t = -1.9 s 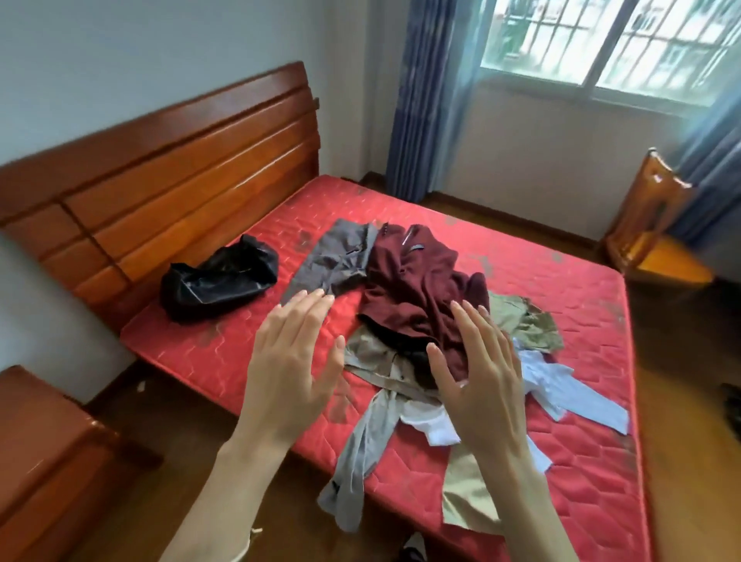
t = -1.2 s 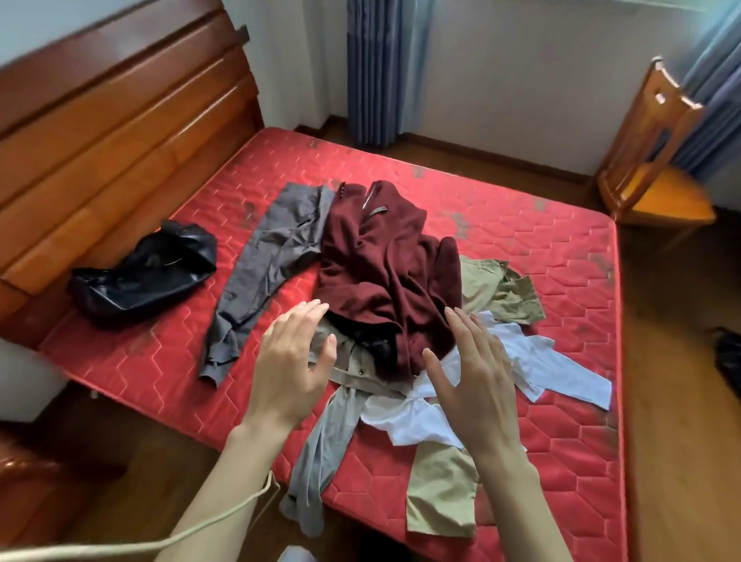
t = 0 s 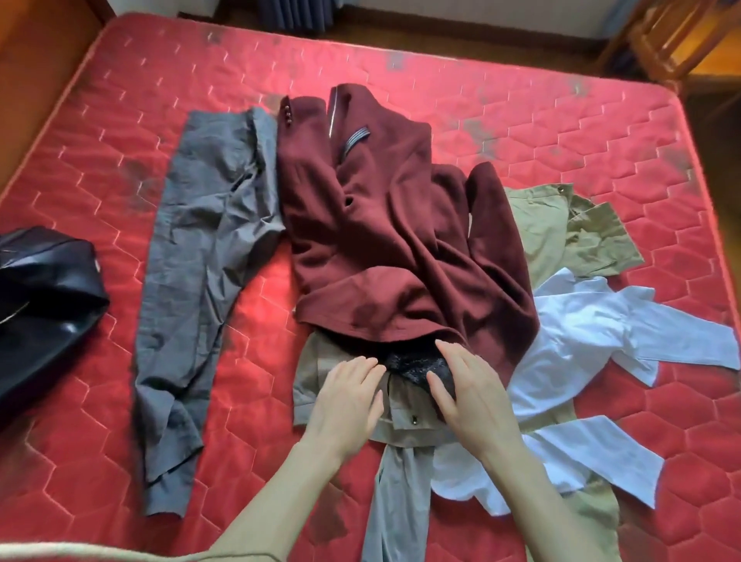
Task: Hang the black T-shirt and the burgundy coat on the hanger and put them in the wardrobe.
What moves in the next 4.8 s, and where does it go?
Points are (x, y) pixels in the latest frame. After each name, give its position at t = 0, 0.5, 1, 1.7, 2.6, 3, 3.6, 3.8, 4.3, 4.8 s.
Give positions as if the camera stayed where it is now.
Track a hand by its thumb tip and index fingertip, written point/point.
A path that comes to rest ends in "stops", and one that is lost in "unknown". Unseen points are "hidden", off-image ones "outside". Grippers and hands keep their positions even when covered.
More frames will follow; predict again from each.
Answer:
burgundy coat with black printed lining: (399, 238) (399, 238) (403, 254) (458, 238) (605, 308) (589, 301) (567, 307) (609, 311) (675, 308) (648, 253)
left hand: (378, 394)/(381, 372) (371, 375)/(377, 359) (376, 358)/(381, 357) (496, 342)/(502, 335) outside unknown
right hand: (433, 376)/(439, 345) (420, 394)/(420, 366) (437, 381)/(434, 378) (688, 374)/(662, 346) unknown

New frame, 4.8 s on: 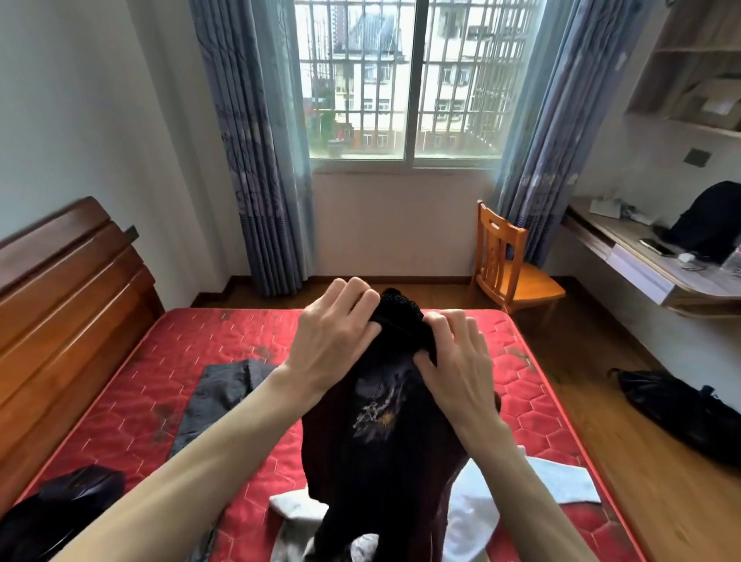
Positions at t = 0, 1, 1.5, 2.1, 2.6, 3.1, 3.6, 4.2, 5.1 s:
burgundy coat with black printed lining: (382, 435) (419, 397) (420, 406) (439, 461) outside hidden hidden hidden hidden
left hand: (362, 309)/(365, 306) (341, 279)/(333, 283) (388, 274)/(364, 276) (419, 324)/(408, 308) (647, 379)/(577, 376) unknown
right hand: (427, 349)/(430, 322) (490, 264)/(476, 251) (500, 305)/(501, 305) (602, 287)/(647, 359) outside unknown

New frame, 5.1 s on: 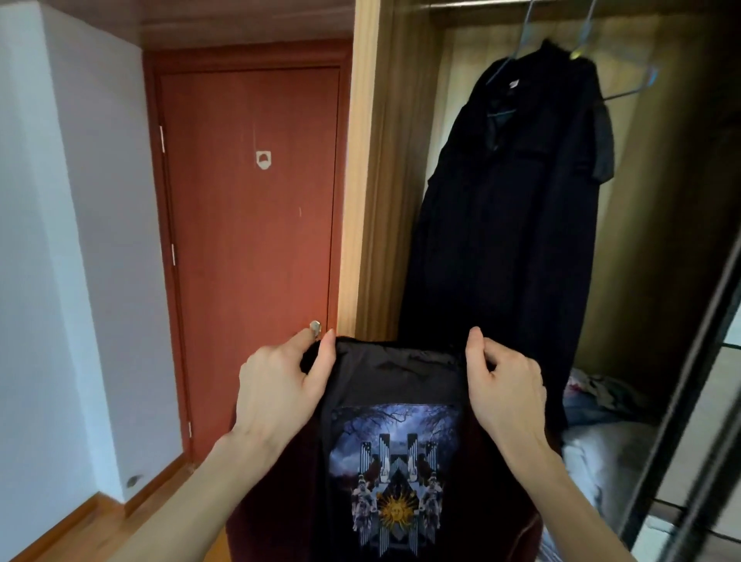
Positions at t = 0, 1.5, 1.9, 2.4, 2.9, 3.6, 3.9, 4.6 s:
burgundy coat with black printed lining: (388, 463) (519, 278) (496, 258) (496, 230) (486, 236) (503, 274) (530, 310) (509, 383)
blue wire hanger: (608, 79) (608, 79) (608, 79) (589, 59) (591, 42) (650, 162) (736, 180) outside
left hand: (327, 335)/(308, 368) (520, 162)/(489, 195) (535, 134)/(501, 165) (545, 139)/(513, 165) (528, 148)/(498, 177) (562, 172)/(516, 198) (592, 202)/(546, 228) (539, 236)/(511, 258)
right hand: (475, 332)/(480, 383) (634, 217)/(623, 251) (665, 78)/(678, 84) (609, 62)/(623, 53) (628, 35)/(623, 55) (665, 102)/(664, 136) outside/(731, 166) outside

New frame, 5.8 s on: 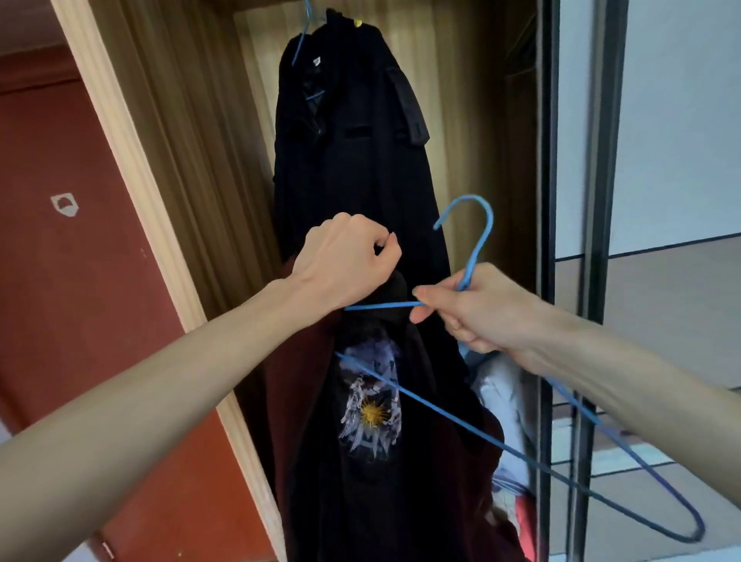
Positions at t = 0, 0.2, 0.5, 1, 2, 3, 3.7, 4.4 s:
burgundy coat with black printed lining: (370, 429) (386, 443) (383, 450) (364, 472) (341, 474) (387, 455) (405, 451) (441, 462)
blue wire hanger: (475, 371) (434, 398) (421, 398) (426, 406) (334, 376) (403, 337) (419, 311) (432, 306)
left hand: (396, 231)/(366, 264) (418, 232)/(388, 268) (404, 255)/(375, 283) (395, 324)/(343, 314) (302, 339)/(259, 336) (369, 305)/(314, 314) (323, 338)/(280, 309) (374, 303)/(364, 273)
right hand: (416, 291)/(415, 321) (385, 301)/(377, 335) (393, 310)/(379, 340) (400, 326)/(383, 353) (483, 369)/(468, 345) (440, 332)/(455, 306) (463, 301)/(475, 290) (489, 294)/(498, 277)

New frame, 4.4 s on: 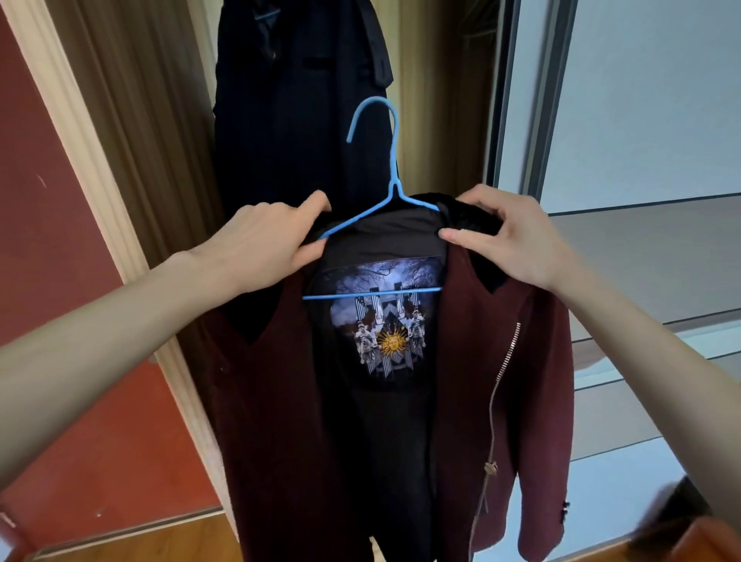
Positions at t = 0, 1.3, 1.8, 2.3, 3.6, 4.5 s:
burgundy coat with black printed lining: (388, 382) (413, 357) (446, 368) (485, 303) (494, 216) (460, 120)
blue wire hanger: (388, 243) (456, 222) (484, 242) (497, 174) (455, 79) outside
black jacket on a hanger: (301, 110) (301, 110) (301, 110) (301, 110) (278, 143) (283, 162)
left hand: (331, 238)/(322, 208) (440, 181)/(414, 191) (458, 203)/(428, 220) (478, 140)/(465, 166) (370, 139)/(332, 113) (372, 24)/(358, 4)
right hand: (441, 232)/(450, 219) (498, 192)/(482, 184) (528, 225)/(512, 217) (542, 166)/(555, 172) (517, 50)/(545, 44) outside

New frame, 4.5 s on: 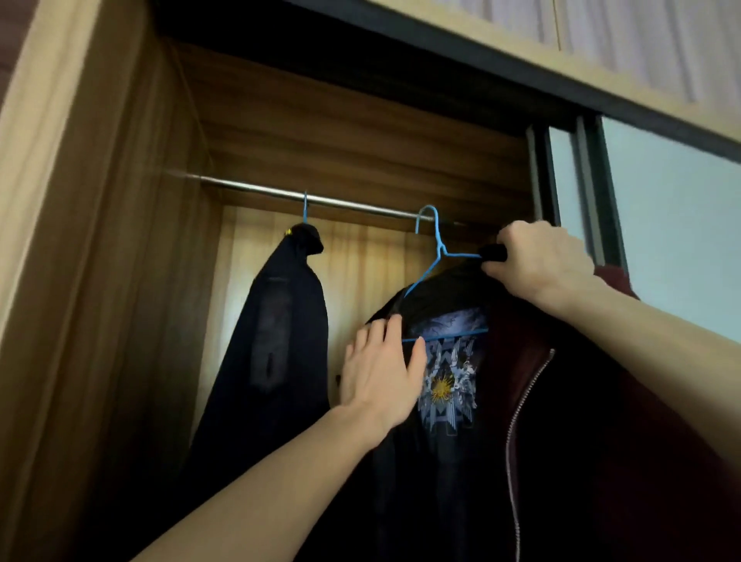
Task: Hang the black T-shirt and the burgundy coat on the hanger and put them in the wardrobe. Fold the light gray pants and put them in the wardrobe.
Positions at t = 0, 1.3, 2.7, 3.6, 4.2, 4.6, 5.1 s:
burgundy coat with black printed lining: (498, 417) (406, 344) (399, 480) (399, 480) (399, 480) hidden hidden
blue wire hanger: (443, 287) (374, 252) (389, 242) hidden hidden hidden hidden
left hand: (418, 337)/(397, 312) (365, 260)/(357, 246) (382, 389)/(367, 351) outside unknown
right hand: (485, 263)/(501, 250) (402, 247)/(409, 232) (410, 424)/(424, 359) outside unknown

